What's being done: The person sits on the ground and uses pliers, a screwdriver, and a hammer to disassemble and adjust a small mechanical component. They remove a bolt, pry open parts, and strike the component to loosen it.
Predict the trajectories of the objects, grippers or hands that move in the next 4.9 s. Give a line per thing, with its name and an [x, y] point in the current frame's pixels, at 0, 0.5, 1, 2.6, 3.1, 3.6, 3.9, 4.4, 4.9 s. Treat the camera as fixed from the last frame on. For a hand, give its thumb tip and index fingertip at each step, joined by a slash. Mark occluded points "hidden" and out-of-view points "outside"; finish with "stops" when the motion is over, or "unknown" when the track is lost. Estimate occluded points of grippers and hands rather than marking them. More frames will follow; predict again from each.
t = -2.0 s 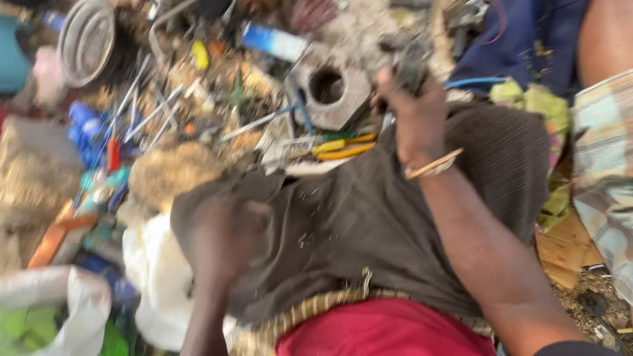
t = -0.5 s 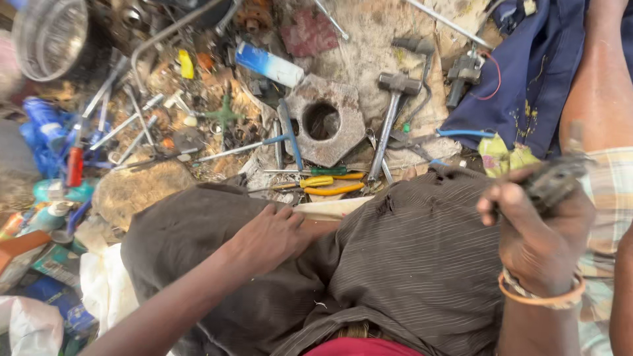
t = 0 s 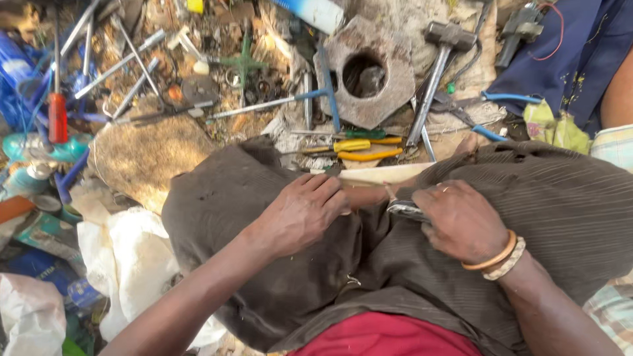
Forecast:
dark metal footrest-like component with holes: [405, 209] [488, 184] [570, 201] hidden hidden [322, 115] [369, 155] [374, 154] [368, 157]
larger silver open-end wrench: hidden hidden hidden hidden hidden outside [414, 225] [420, 168] [407, 161]
left hand: [335, 212]/[335, 199] [295, 171]/[301, 155] [400, 197]/[381, 181] unknown
right hand: [420, 224]/[418, 198] [484, 189]/[489, 176] [520, 201]/[531, 193] outside outside outside [430, 235]/[402, 222] [421, 180]/[416, 169] [406, 168]/[411, 150]

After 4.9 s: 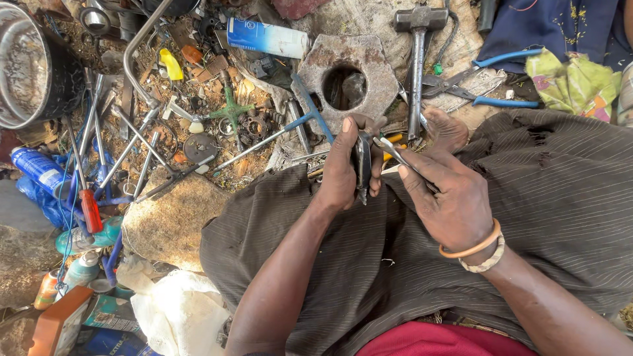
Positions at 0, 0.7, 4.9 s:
larger silver open-end wrench: [401, 160] [397, 157] [514, 355]
left hand: [344, 119]/[380, 130] [361, 118]/[388, 161] [337, 134]/[344, 144]
right hand: [402, 168]/[401, 148] [397, 166]/[397, 149] outside

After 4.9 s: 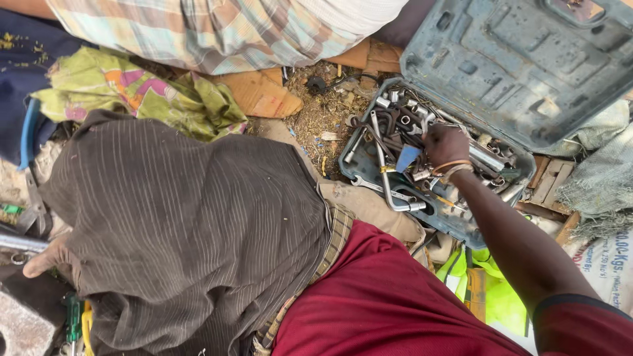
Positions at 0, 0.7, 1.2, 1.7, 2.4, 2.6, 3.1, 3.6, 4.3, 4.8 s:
small silver double open-end wrench: hidden [73, 287] [53, 325] [63, 347] [50, 301] [38, 327] [43, 354] outside outside outside
left hand: outside/[72, 333] outside/[65, 347] outside/[21, 353] outside outside outside outside/[4, 352] outside outside outside
right hand: [421, 134]/[428, 131] [87, 290]/[51, 267] [49, 327]/[50, 298] [59, 344]/[70, 343] [52, 307]/[45, 296] [43, 332]/[25, 326] outside/[38, 347] outside outside outside

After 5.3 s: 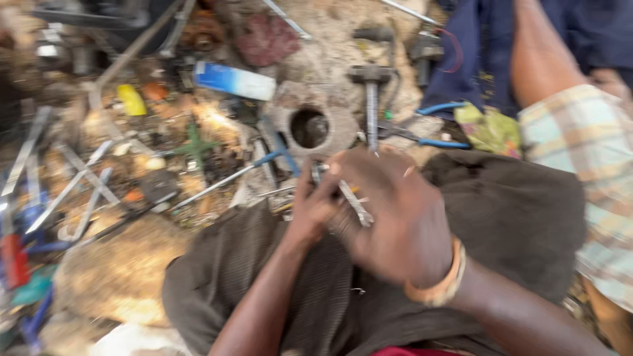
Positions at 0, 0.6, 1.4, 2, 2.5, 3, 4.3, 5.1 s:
dark metal footrest-like component with holes: [339, 209] [346, 214] [339, 176] [343, 186] [346, 197] hidden hidden hidden
small silver double open-end wrench: [350, 198] [372, 210] [348, 166] hidden hidden hidden hidden [367, 163]
left hand: [338, 168]/[332, 156] [351, 174]/[356, 176] [344, 173]/[338, 161] [317, 158]/[339, 184] [347, 169]/[351, 208] [358, 177]/[362, 202] [344, 170]/[358, 186] [355, 171]/[358, 203]
right hand: [332, 221]/[349, 159] [356, 199]/[352, 167] [352, 169]/[352, 169] [335, 161]/[334, 176] [393, 98]/[363, 128] [304, 123]/[306, 143] [309, 128]/[300, 143] [338, 101]/[324, 111]

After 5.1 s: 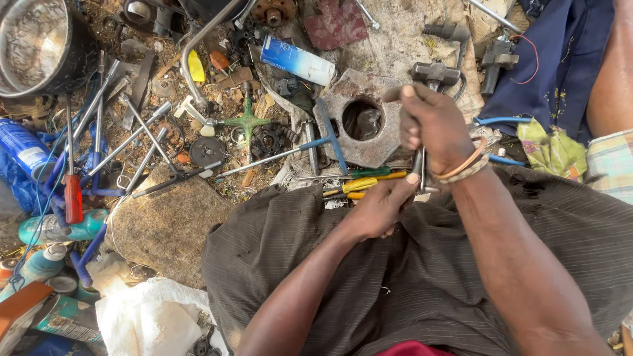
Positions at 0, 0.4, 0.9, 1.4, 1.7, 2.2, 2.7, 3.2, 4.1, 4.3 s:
dark metal footrest-like component with holes: hidden [371, 180] [374, 179] [383, 184] [388, 188] [367, 184] [372, 185] [379, 185] [299, 154] [302, 153]
small silver double open-end wrench: [423, 166] [386, 170] [396, 139] [359, 148] [415, 161] [381, 157] [425, 159] [415, 167] [437, 142] [387, 120]
left hand: [408, 172]/[403, 205] [352, 145]/[379, 177] [363, 149]/[384, 185] [344, 145]/[368, 170] [380, 150]/[392, 192] [359, 147]/[382, 178] [404, 172]/[400, 207] [373, 150]/[393, 190] [260, 132]/[302, 141] [263, 128]/[305, 138]
right hand: [406, 98]/[387, 106] [399, 194]/[394, 171] [396, 91]/[380, 96] [354, 196]/[349, 169] [441, 129]/[421, 117] [394, 184]/[388, 165] [407, 101]/[401, 108] [448, 154]/[432, 140] [422, 124]/[427, 119] [382, 125]/[382, 121]

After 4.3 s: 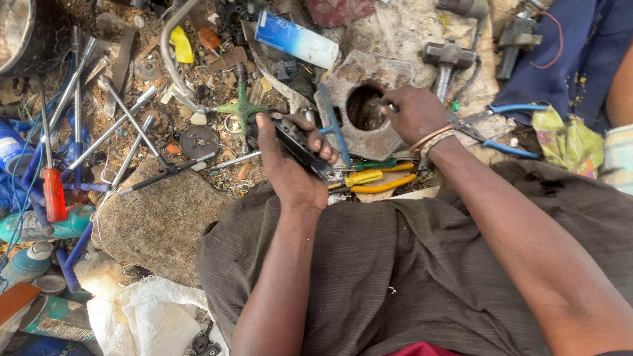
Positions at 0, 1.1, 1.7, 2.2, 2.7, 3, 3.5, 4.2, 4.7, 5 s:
dark metal footrest-like component with holes: [302, 148] [300, 142] [302, 139] [302, 133] [304, 130] [307, 126] [314, 117] [321, 133] [333, 147] [341, 132]
small silver double open-end wrench: [392, 107] hidden hidden [398, 99] [400, 95] [401, 91] [403, 86] [393, 161] [385, 216] [409, 181]
left hand: [258, 120]/[304, 131] [262, 113]/[306, 120] [262, 111]/[308, 118] [264, 101]/[305, 111] [268, 101]/[309, 111] [273, 95]/[315, 110] [273, 85]/[311, 96] [285, 98]/[331, 105] [307, 104]/[321, 106] [182, 113]/[226, 111]
right hand: [387, 112]/[386, 108] [380, 121]/[380, 118] [374, 110]/[378, 111] [389, 111]/[387, 108] [364, 119]/[369, 118] [369, 118]/[375, 119] [368, 82]/[375, 80] [393, 186]/[384, 179] [364, 160]/[351, 158] [363, 157]/[363, 130]

